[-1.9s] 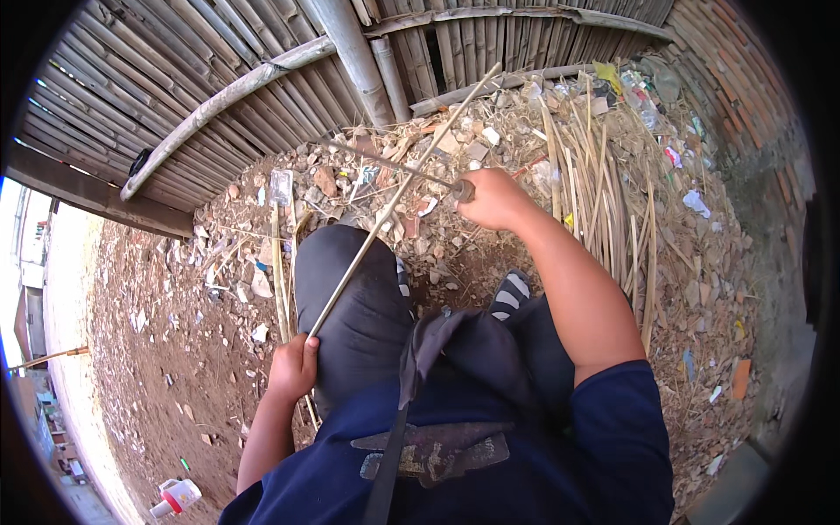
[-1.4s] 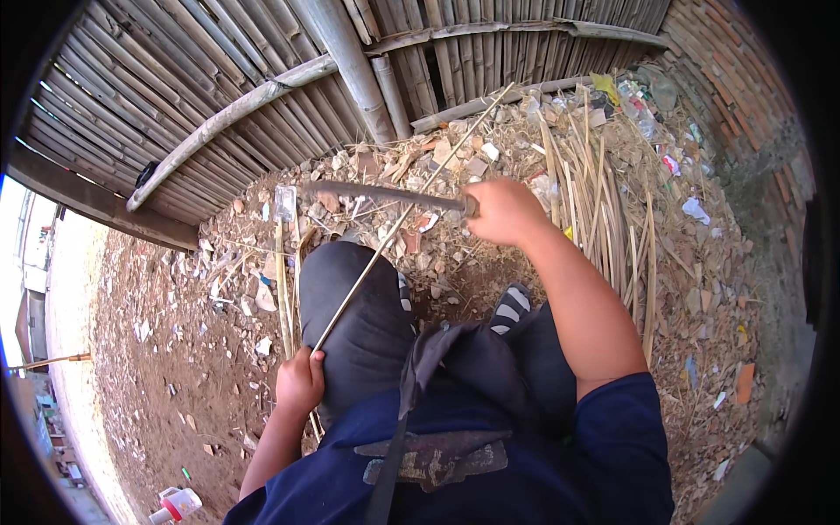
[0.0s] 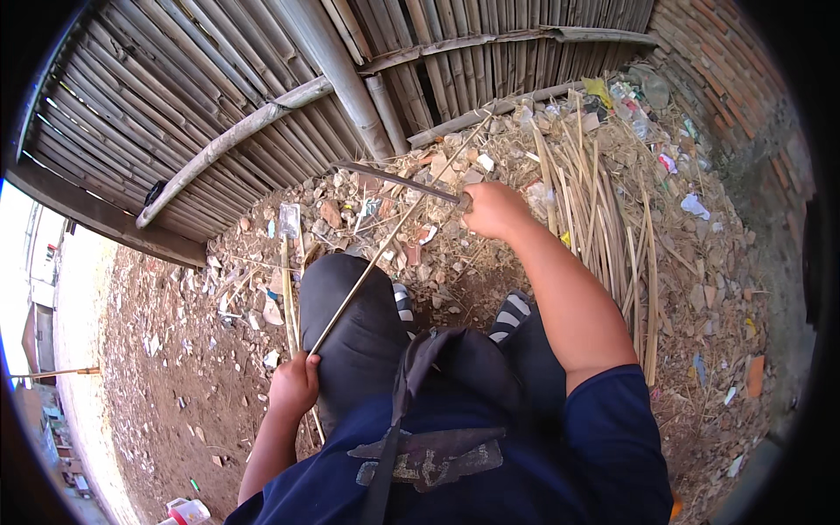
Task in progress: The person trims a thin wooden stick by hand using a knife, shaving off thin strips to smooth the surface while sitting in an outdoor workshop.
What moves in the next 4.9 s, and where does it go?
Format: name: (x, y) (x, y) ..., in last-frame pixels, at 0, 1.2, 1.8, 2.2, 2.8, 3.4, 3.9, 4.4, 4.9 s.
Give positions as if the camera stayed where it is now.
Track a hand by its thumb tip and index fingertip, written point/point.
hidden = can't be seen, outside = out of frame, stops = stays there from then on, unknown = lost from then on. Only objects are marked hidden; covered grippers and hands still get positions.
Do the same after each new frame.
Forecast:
long knife with wooden handle: (412, 185) (405, 192) (407, 184) (416, 181) (399, 218) (401, 214) (412, 205) (435, 182) (458, 167)
right hand: (472, 215)/(468, 205) (466, 223)/(465, 213) (469, 218)/(464, 209) (479, 213)/(477, 203) (475, 225)/(470, 220) (470, 232)/(469, 225) (488, 224)/(486, 221) (499, 212)/(499, 200) (489, 205)/(493, 199)

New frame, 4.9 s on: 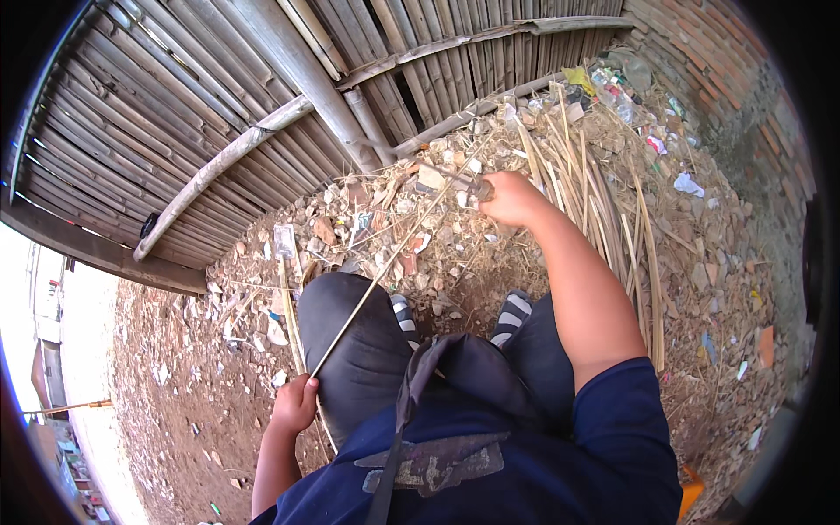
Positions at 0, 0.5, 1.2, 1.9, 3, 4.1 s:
long knife with wooden handle: (446, 173) (426, 169) (397, 207) (442, 157) (461, 118) (389, 226)
right hand: (481, 208)/(484, 202) (478, 208)/(481, 202) (468, 224)/(463, 213) (488, 200)/(489, 193) (500, 176)/(508, 167) (455, 239)/(453, 223)

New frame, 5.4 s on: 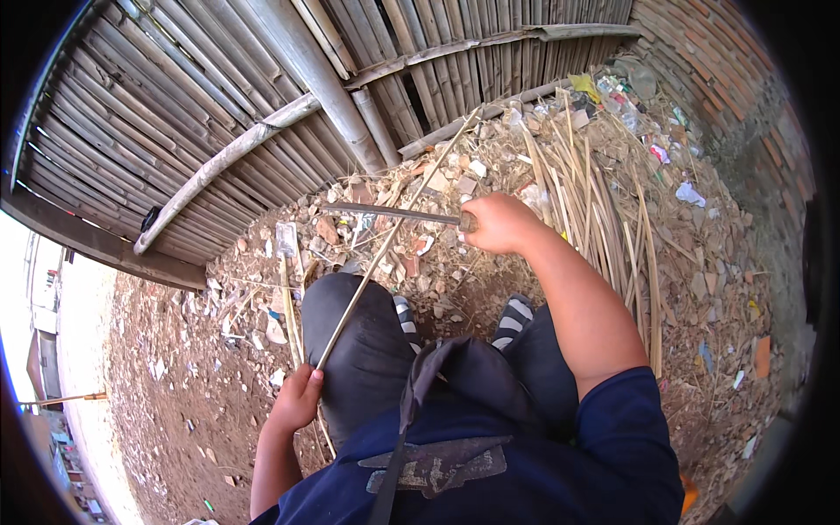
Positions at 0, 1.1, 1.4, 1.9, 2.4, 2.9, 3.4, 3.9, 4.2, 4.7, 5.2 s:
thin pale bamboo stick: (379, 256) (390, 272) (387, 272) (391, 270) (386, 263) (370, 269) (362, 276) (368, 275) (370, 272) stops
long knife with wooden handle: (407, 214) (416, 196) (382, 245) (433, 208) (395, 213) (374, 244) (367, 252) (362, 253) (358, 264) (371, 234) (359, 266)
right hand: (466, 240)/(469, 219) (463, 236)/(463, 229) (453, 249)/(454, 243) (465, 234)/(469, 230) (458, 236)/(456, 228) (449, 252)/(438, 229) (430, 267)/(428, 241) (425, 266)/(427, 253) (428, 259)/(428, 249) (433, 257)/(433, 248) (433, 263)/(433, 255)

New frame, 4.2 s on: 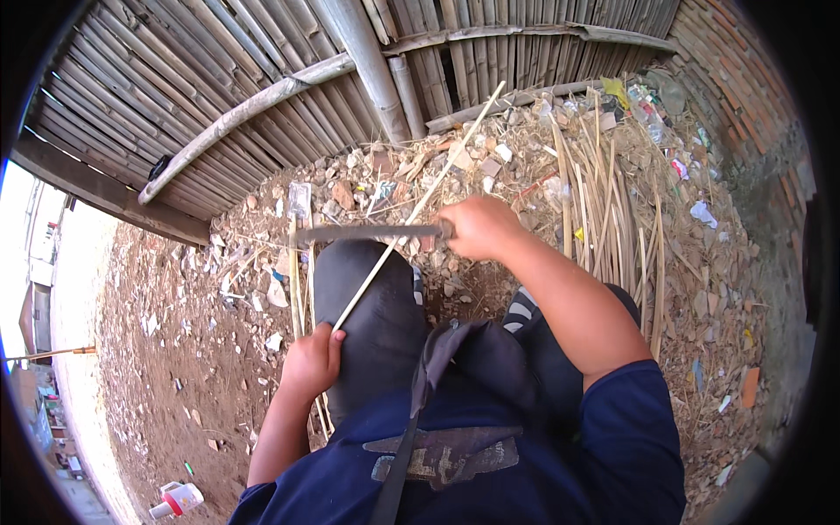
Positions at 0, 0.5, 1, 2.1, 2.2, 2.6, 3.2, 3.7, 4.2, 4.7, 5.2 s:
long knife with wooden handle: (383, 231) (401, 203) (383, 233) (390, 231) (435, 182) (439, 183) (391, 214) (391, 228) (411, 203) (402, 202) (418, 195)
right hand: (456, 235)/(456, 226) (462, 234)/(462, 225) (460, 240)/(461, 233) (463, 238)/(462, 232) (480, 222)/(478, 218) (473, 224)/(476, 219) (459, 238)/(460, 231) (463, 239)/(465, 230) (474, 232)/(471, 225) stops

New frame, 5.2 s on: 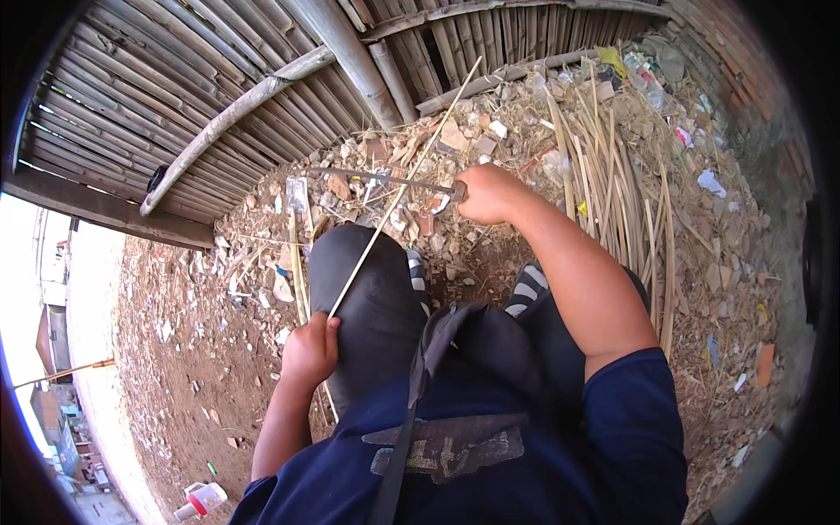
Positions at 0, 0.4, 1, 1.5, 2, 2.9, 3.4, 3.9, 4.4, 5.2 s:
thin pale bamboo stick: (383, 222) (390, 227) (387, 228) (392, 231) (402, 224) (418, 199) (421, 197) (418, 197) (427, 196) (438, 173)
long knife with wooden handle: (399, 180) (412, 169) (395, 192) (434, 141) (417, 117) (415, 127) (405, 160) (382, 203) (401, 198) (457, 125)
left hand: (333, 323)/(323, 333) (336, 322)/(323, 333) (335, 325)/(323, 335) (334, 322)/(321, 332) (335, 328)/(321, 335) (328, 349)/(314, 364) (330, 345)/(318, 357) (326, 346)/(317, 357) (327, 342)/(317, 353) (332, 338)/(323, 350)
right hand: (462, 210)/(461, 202) (476, 199)/(471, 193) (471, 210)/(465, 204) (487, 183)/(487, 178) (448, 194)/(450, 186) (474, 173)/(476, 155) (474, 193)/(475, 188) (473, 200)/(470, 190) (479, 201)/(479, 196) (505, 175)/(511, 157)

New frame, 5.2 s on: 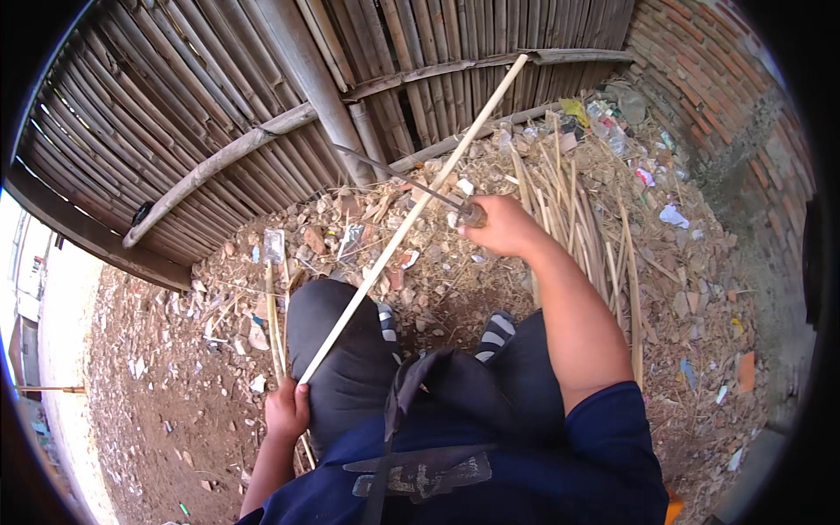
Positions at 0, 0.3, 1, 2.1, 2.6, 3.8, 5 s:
thin pale bamboo stick: (403, 231) (391, 232) (382, 223) (385, 254) (376, 257) (372, 258) (386, 246)
long knife with wooden handle: (420, 186) (410, 192) (395, 185) (370, 225) (357, 246) (378, 216) (454, 148)
left hand: (304, 383)/(295, 394) (284, 386)/(277, 398) (293, 385)/(288, 394) (305, 383)/(295, 396) (305, 382)/(294, 394) (304, 382)/(293, 392) (298, 380)/(284, 387)
right hand: (463, 232)/(470, 215) (444, 239)/(452, 220) (448, 230)/(453, 203) (433, 259)/(433, 241) (419, 270)/(418, 253) (440, 252)/(438, 237) (469, 207)/(481, 203)

